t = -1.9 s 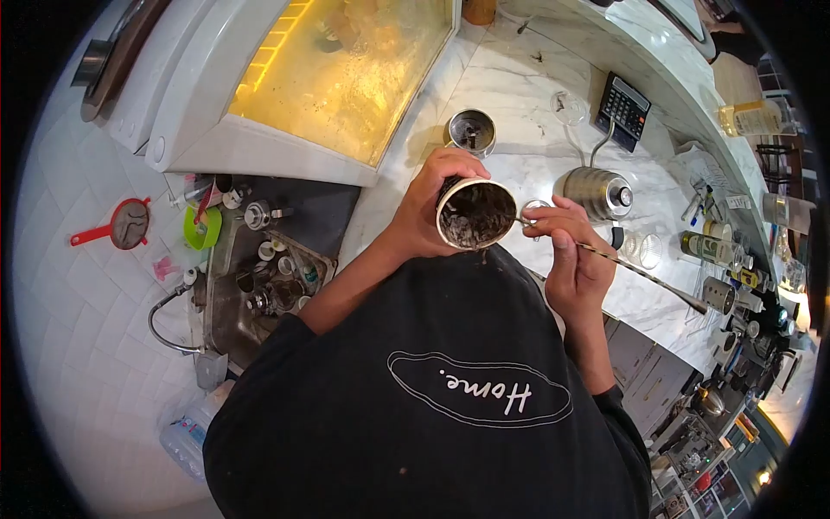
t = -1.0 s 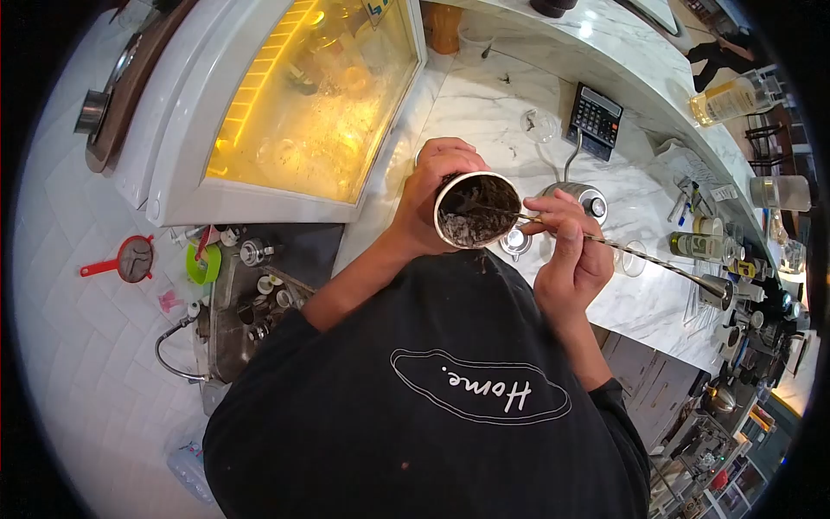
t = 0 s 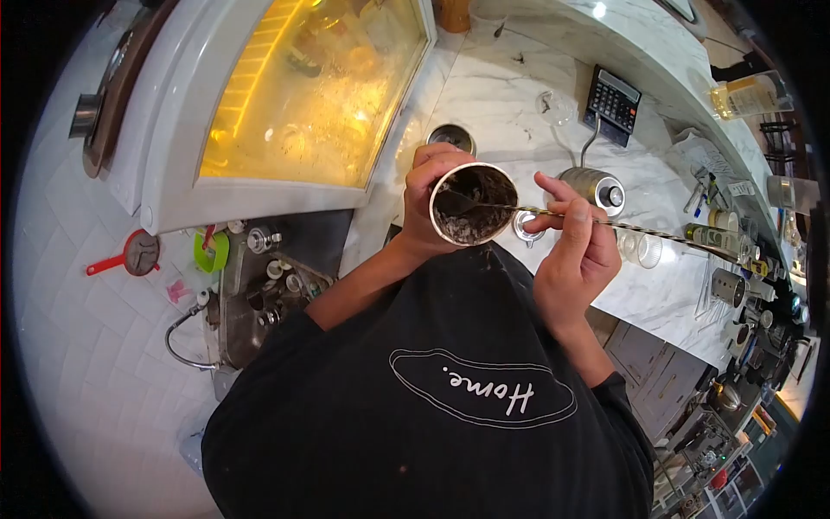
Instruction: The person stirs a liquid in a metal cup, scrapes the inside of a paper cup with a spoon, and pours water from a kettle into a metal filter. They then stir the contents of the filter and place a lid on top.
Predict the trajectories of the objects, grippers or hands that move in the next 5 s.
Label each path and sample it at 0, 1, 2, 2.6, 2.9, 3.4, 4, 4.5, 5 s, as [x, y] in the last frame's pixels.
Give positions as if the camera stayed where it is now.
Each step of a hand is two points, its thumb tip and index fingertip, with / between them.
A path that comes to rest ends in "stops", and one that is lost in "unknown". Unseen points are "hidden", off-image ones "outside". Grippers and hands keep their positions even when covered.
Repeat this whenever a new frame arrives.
paper cup of tea leaves: [472, 204] [414, 235] [413, 227] [395, 206] [415, 203] [432, 187] [437, 189] [430, 189] [470, 186]
long twisted bar spoon: [590, 219] [518, 241] [540, 256] [574, 194] [541, 169] [541, 174] [541, 178] [562, 169] [589, 183]
left hand: [505, 222]/[457, 166] [454, 241]/[390, 210] [455, 224]/[385, 215] [427, 215]/[369, 181] [429, 226]/[405, 182] [442, 216]/[424, 167] [445, 217]/[431, 168] [441, 215]/[423, 167] [478, 220]/[462, 159]
right hand: [576, 205]/[553, 202] [538, 227]/[508, 229] [501, 237]/[474, 233] [611, 196]/[575, 190] [536, 163]/[513, 161] [530, 164]/[507, 164] [526, 169]/[505, 166] [576, 166]/[548, 161] [629, 175]/[594, 175]

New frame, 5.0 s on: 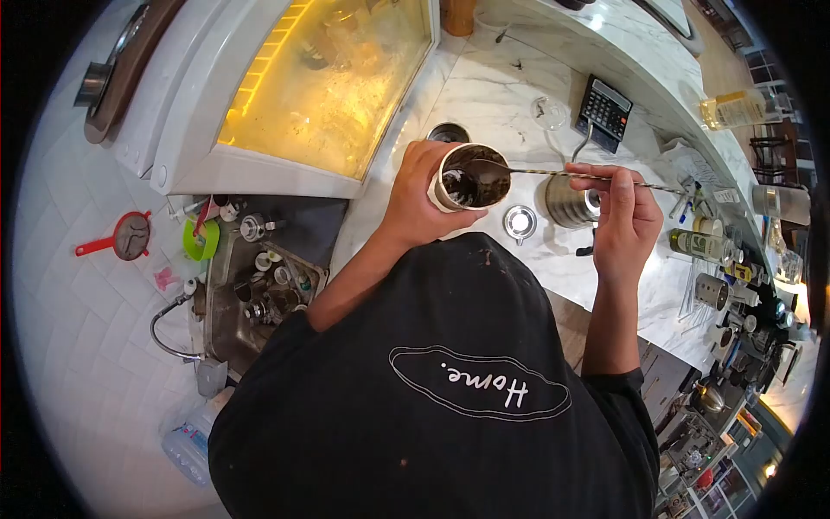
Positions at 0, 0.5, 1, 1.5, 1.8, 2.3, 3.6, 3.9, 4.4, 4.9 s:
paper cup of tea leaves: [471, 178] [423, 193] [433, 193] [433, 197] [433, 197] [431, 198] [421, 163] [427, 155] [435, 157] [436, 168]
long twisted bar spoon: [584, 176] [616, 184] [500, 190] [477, 205] [475, 207] [478, 214] [540, 194] [539, 187] [550, 176] [547, 163]
left hand: [477, 211]/[466, 151] [437, 215]/[415, 174] [438, 219]/[431, 172] [431, 222]/[433, 176] [431, 223]/[434, 176] [433, 223]/[432, 176] [428, 194]/[413, 129] [433, 186]/[420, 122] [440, 185]/[434, 124] [444, 194]/[439, 136]
right hand: [621, 171]/[588, 170] [630, 184]/[608, 173] [486, 178]/[485, 170] [465, 179]/[460, 171] [465, 191]/[461, 180] [472, 193]/[463, 184] [508, 173]/[493, 169] [512, 167]/[490, 161] [526, 158]/[499, 162] [522, 150]/[495, 157]

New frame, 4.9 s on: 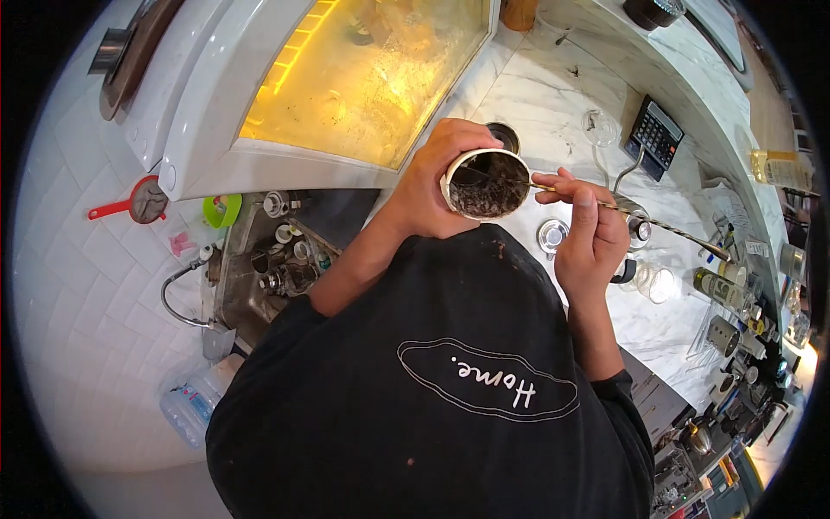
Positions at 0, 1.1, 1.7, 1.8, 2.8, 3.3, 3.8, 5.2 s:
paper cup of tea leaves: [486, 183] [456, 186] [468, 187] [469, 189] [462, 192] [521, 147] [567, 79] [543, 81]
long twisted bar spoon: [607, 205] [591, 192] [587, 194] [581, 195] [612, 199] [647, 177] [650, 59] [577, 39]
left hand: [489, 210]/[496, 150] [456, 212]/[449, 161] [467, 217]/[467, 165] [469, 219]/[470, 168] [466, 218]/[462, 167] [517, 186]/[521, 118] [565, 105]/[572, 62] [476, 128]/[479, 100]
right hand: [585, 186]/[552, 185] [600, 189]/[580, 178] [583, 189]/[562, 178] [573, 189]/[554, 179] [634, 207]/[610, 193] [660, 158]/[637, 153] [633, 55]/[629, 70] [564, 52]/[570, 59]

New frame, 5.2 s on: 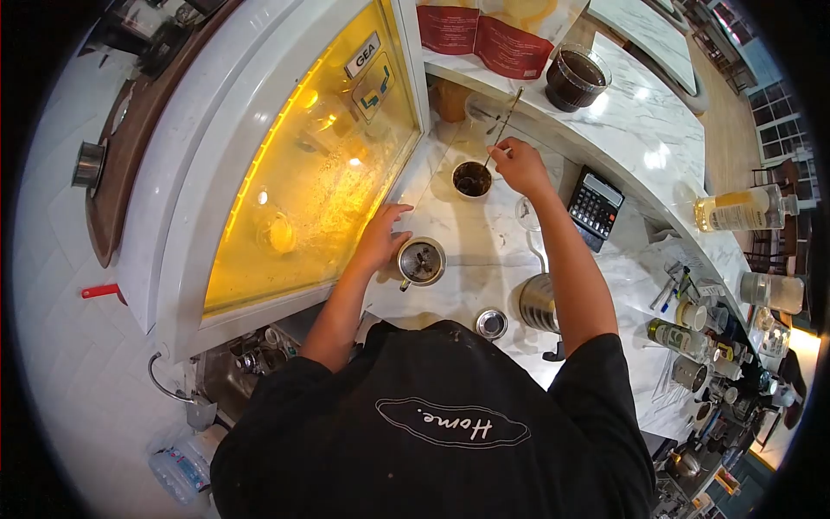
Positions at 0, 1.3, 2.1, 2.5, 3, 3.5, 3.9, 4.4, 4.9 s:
steel gooseneck kettle: [542, 304] [552, 309] [558, 327] [532, 331] [517, 316] [519, 316] [523, 320] stops
left hand: [409, 236]/[410, 210] [438, 335]/[438, 316] [408, 302]/[399, 288] [399, 276]/[386, 265] stops
right hand: [489, 150]/[498, 154] [565, 334]/[550, 348] [583, 342]/[582, 363] [564, 339]/[576, 363] [539, 325]/[558, 346] [539, 323]/[554, 344] [547, 324]/[566, 352] [546, 325]/[563, 354] [542, 330]/[554, 352]

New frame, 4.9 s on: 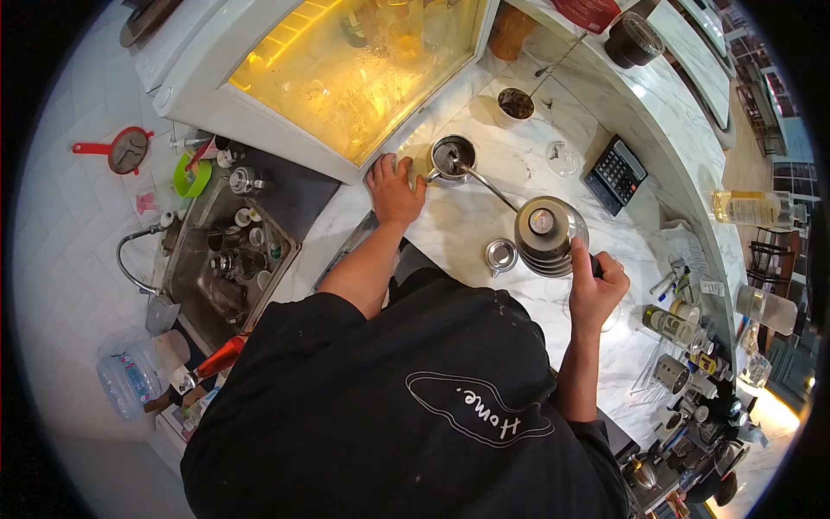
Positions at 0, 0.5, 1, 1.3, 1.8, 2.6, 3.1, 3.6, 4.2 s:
right hand: [576, 242]/[582, 272] [580, 235]/[586, 267] [574, 239]/[582, 273] [573, 232]/[581, 266] [580, 240]/[590, 274] [583, 238]/[590, 271] [573, 238]/[582, 273] [582, 242]/[593, 278] [588, 234]/[599, 274]

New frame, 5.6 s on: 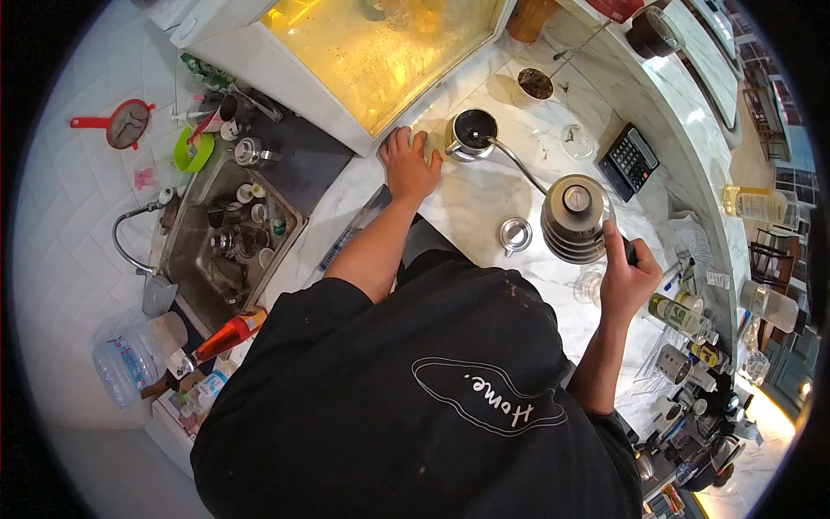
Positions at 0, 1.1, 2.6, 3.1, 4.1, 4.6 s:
steel gooseneck kettle: [578, 218] [583, 217] [575, 241] [583, 231] [572, 219] [572, 219]
small pot with metal filter: [472, 132] [472, 132] [486, 142] [530, 170] stops
left hand: [437, 153]/[424, 135] [436, 153]/[423, 135] [485, 173]/[470, 126] [513, 195]/[525, 147] [556, 102]/[553, 58] [552, 108]/[558, 77]
right hand: [608, 222]/[618, 261] [621, 223]/[624, 259] [604, 273]/[585, 285] [604, 265]/[583, 275] [608, 270]/[603, 267] [644, 144]/[641, 144]

